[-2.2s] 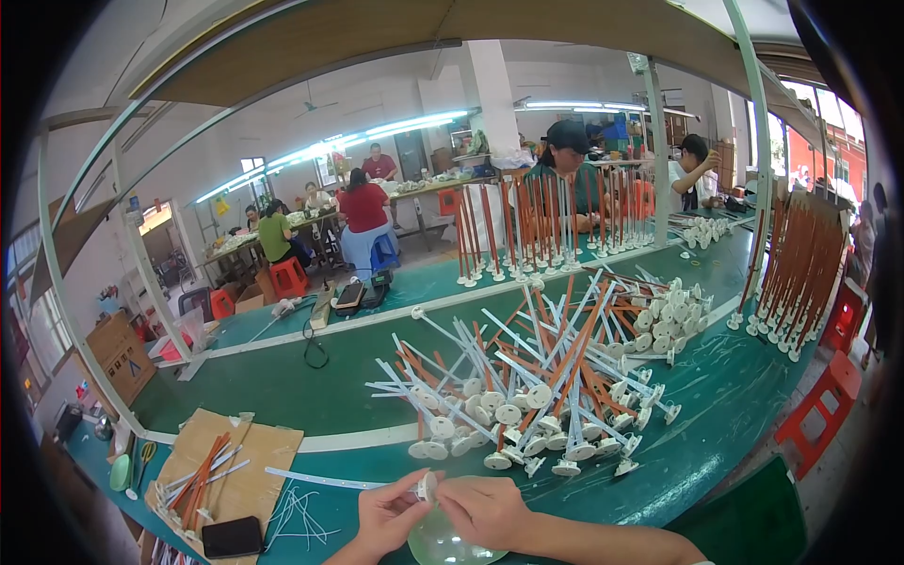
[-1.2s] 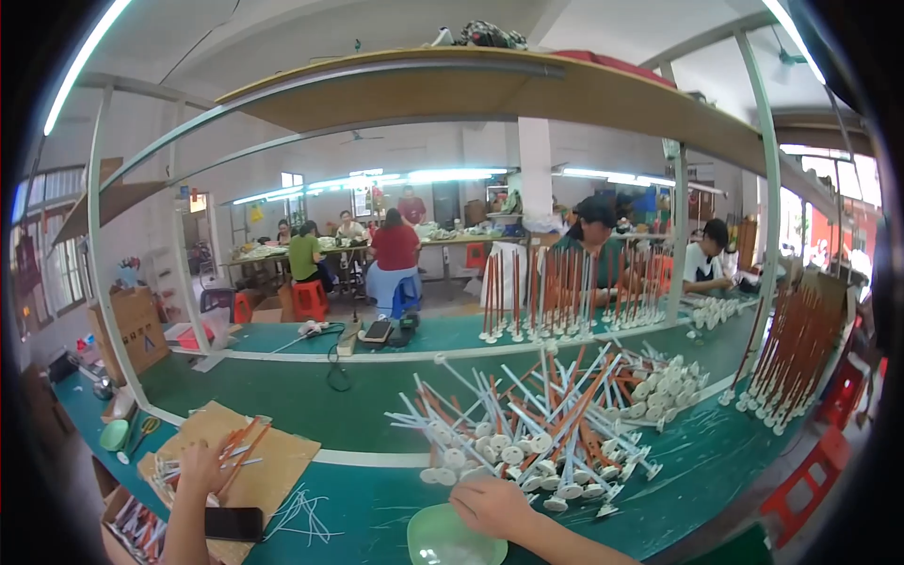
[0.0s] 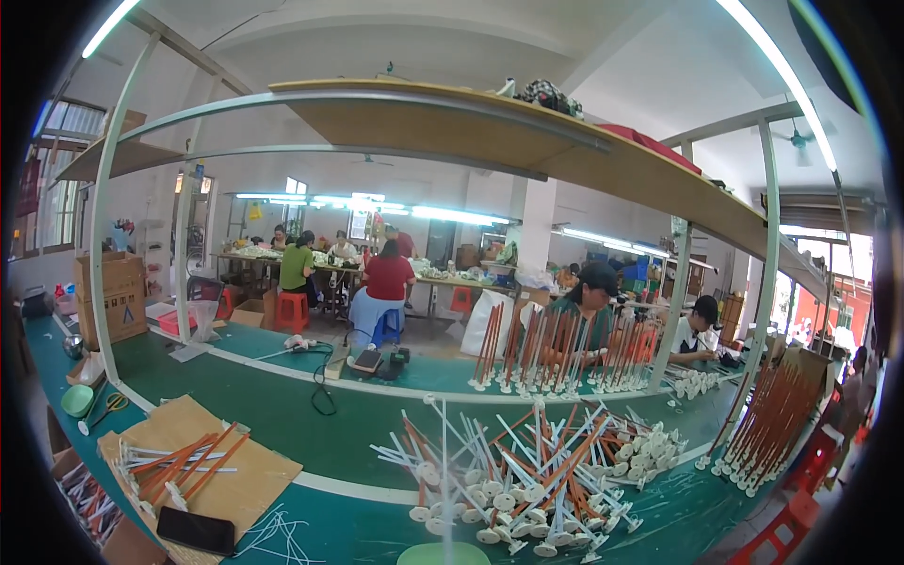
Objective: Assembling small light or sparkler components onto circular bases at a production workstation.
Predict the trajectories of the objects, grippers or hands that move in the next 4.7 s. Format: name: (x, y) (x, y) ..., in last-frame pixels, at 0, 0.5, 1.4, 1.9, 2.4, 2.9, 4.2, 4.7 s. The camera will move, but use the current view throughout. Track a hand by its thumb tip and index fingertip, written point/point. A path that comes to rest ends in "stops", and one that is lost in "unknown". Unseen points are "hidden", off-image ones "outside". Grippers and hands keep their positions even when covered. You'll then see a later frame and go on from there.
white LED stick with round base: (446, 492) (417, 485) (405, 496) (411, 507) (411, 514) (413, 516) (356, 528) (355, 531)
left hand: outside (437, 550)/(449, 531) (434, 548)/(437, 533) (436, 553)/(440, 545) (437, 557)/(434, 546) (438, 558)/(435, 547) (416, 558)/(427, 530) (416, 560)/(421, 536)
right hand: outside (438, 553)/(439, 545) (454, 555)/(451, 544) outside (452, 556)/(450, 553) (452, 558)/(450, 555) (452, 560)/(451, 552) (442, 563)/(443, 553)

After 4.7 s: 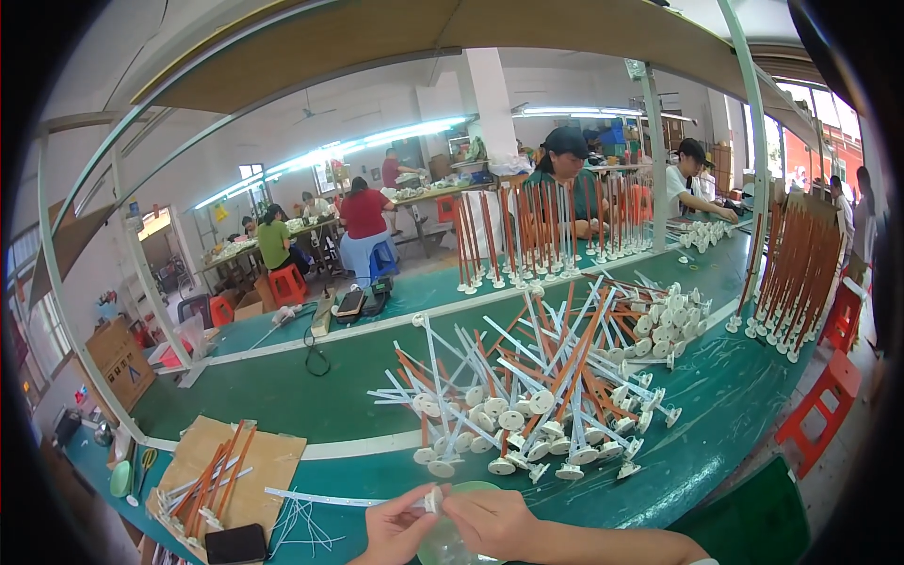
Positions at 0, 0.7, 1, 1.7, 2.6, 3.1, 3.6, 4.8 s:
white LED stick with round base: (353, 500) (342, 484) (357, 477) (364, 487) (210, 477) hidden hidden hidden
white and brown LED stick with round base: hidden hidden hidden hidden hidden (419, 421) (394, 477) (413, 456)
left hand: (433, 514)/(430, 484) (443, 506)/(447, 474) (445, 488)/(447, 458) (435, 501)/(434, 472) (221, 494)/(213, 475) (446, 471)/(435, 446) (390, 538)/(395, 519) (451, 523)/(452, 498)
right hand: (452, 516)/(446, 506) (463, 514)/(459, 507) (462, 491)/(461, 484) (453, 503)/(451, 494) (444, 523)/(449, 511) (458, 503)/(459, 498) (463, 498)/(463, 493) (453, 518)/(450, 510)

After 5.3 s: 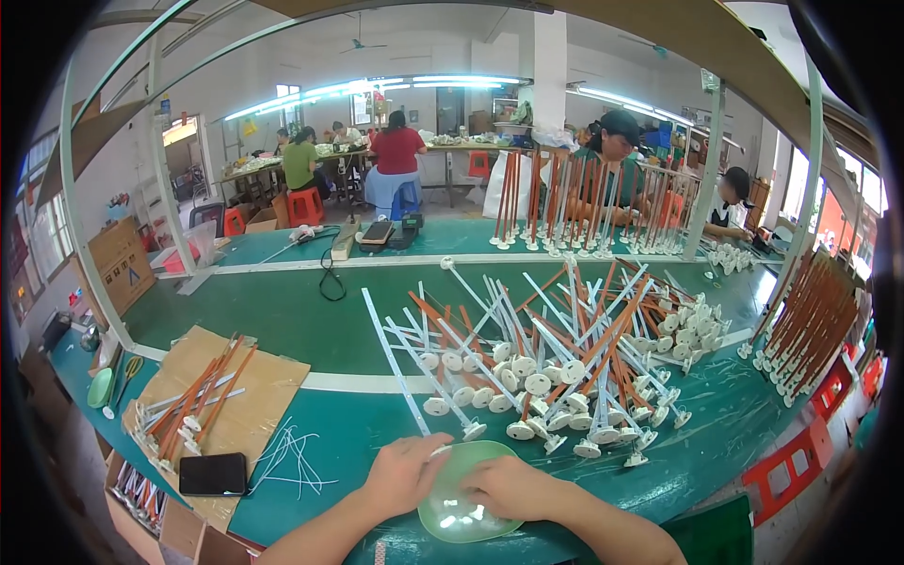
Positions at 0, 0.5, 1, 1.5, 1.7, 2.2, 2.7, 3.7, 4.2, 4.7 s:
white and brown LED stick with round base: (401, 381) (409, 411) (409, 410) (412, 411) (407, 405) (370, 427) (349, 441) (228, 387) (228, 387) hidden
left hand: (445, 458)/(447, 440) (449, 471)/(447, 450) (451, 474)/(444, 454) (446, 470)/(439, 457) (446, 470)/(439, 456) (438, 477)/(444, 436) (437, 481)/(442, 445) (364, 424)/(366, 410) (468, 441)/(470, 424) (434, 449)/(447, 424)
right hand: (470, 503)/(464, 492) (464, 469)/(459, 464) (466, 462)/(462, 454) (462, 473)/(463, 465) (468, 476)/(467, 467) (469, 473)/(468, 463) (464, 481)/(456, 464) (488, 438)/(491, 434) (477, 435)/(479, 426) (453, 450)/(452, 432)

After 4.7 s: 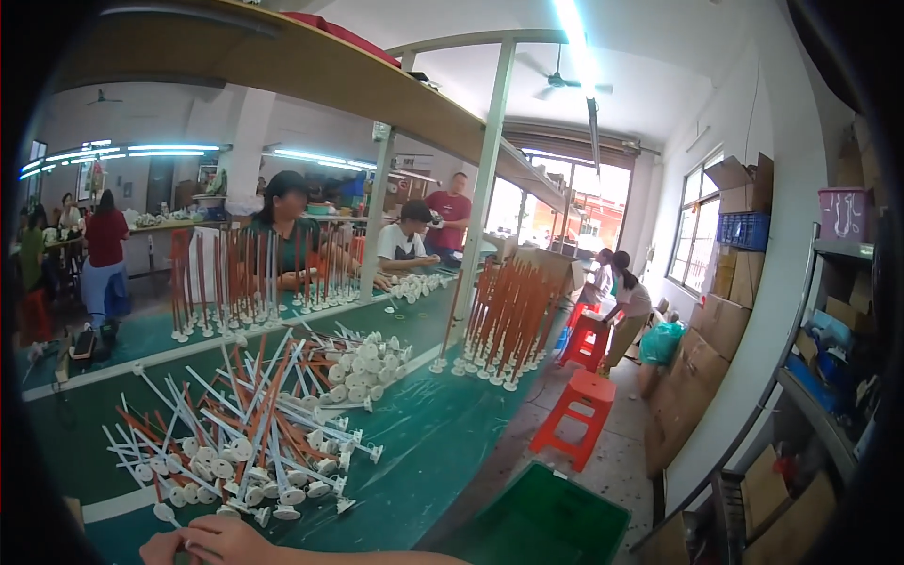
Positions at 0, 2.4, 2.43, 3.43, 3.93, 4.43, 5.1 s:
white and brown LED stick with round base: (158, 506) (130, 519) (131, 519) (134, 517) (143, 517) (134, 518) hidden
left hand: (191, 552)/(185, 526) (193, 558)/(178, 545) (193, 559)/(178, 545) (198, 564)/(182, 558) outside/(179, 556) outside/(186, 562) outside/(172, 530)
right hand: (196, 547)/(184, 531) outside outside outside/(197, 560) (200, 561)/(201, 551) (210, 564)/(202, 555) outside/(197, 553)

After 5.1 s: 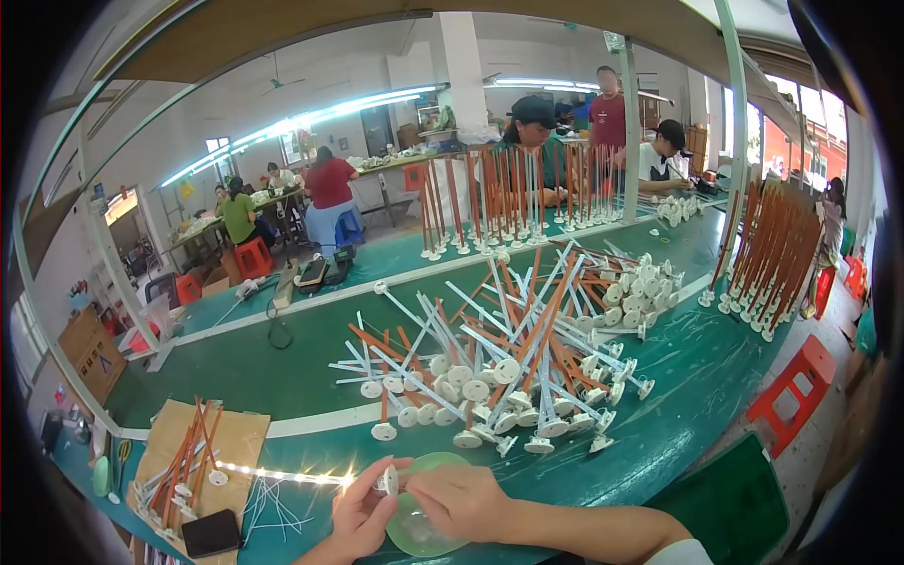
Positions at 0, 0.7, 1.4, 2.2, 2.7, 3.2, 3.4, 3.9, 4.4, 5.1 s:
white and brown LED stick with round base: (304, 477) (302, 468) (304, 476) (310, 494) (302, 480) (230, 385) (186, 406) (206, 448) stops
white and brown LED stick with round base: hidden hidden hidden hidden hidden hidden hidden hidden (385, 394) (387, 412)
left hand: (395, 497)/(388, 455) (390, 490)/(389, 452) (396, 497)/(395, 459) (397, 502)/(390, 463) (400, 498)/(401, 462) (247, 444)/(247, 442) (195, 461)/(191, 458) (278, 428)/(276, 432) (383, 428)/(391, 431) (398, 430)/(400, 433)
right hand: (418, 495)/(411, 482) (409, 500)/(409, 493) (415, 490)/(411, 479) (419, 500)/(410, 484) (409, 504)/(407, 490) (418, 479)/(420, 467) (413, 487)/(413, 477) (410, 489)/(411, 481) (423, 506)/(422, 495) (513, 375)/(517, 359)

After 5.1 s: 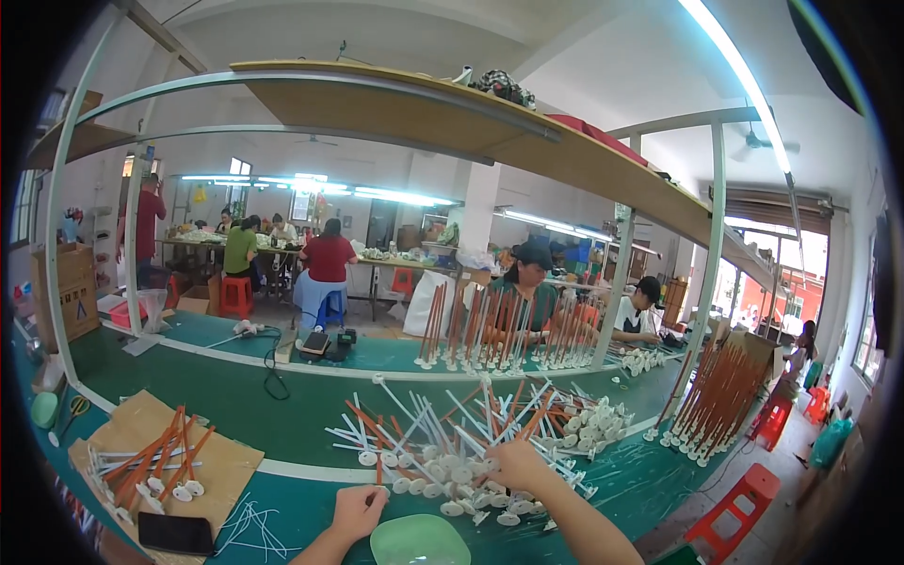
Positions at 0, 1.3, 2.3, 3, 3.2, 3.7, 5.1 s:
white and brown LED stick with round base: (379, 477) (376, 467) (352, 490) (358, 490) (353, 487) (356, 484) (333, 493)
left hand: (387, 493)/(385, 497) (417, 541)/(414, 517) (404, 531)/(399, 519) (409, 533)/(401, 527) (408, 531)/(398, 526) (406, 530)/(395, 528) (407, 538)/(414, 512)
right hand: (488, 469)/(492, 458) (416, 534)/(413, 524) (423, 535)/(418, 529) (419, 535)/(416, 527) (420, 529)/(417, 522) (419, 530)/(415, 524) (416, 539)/(416, 531)

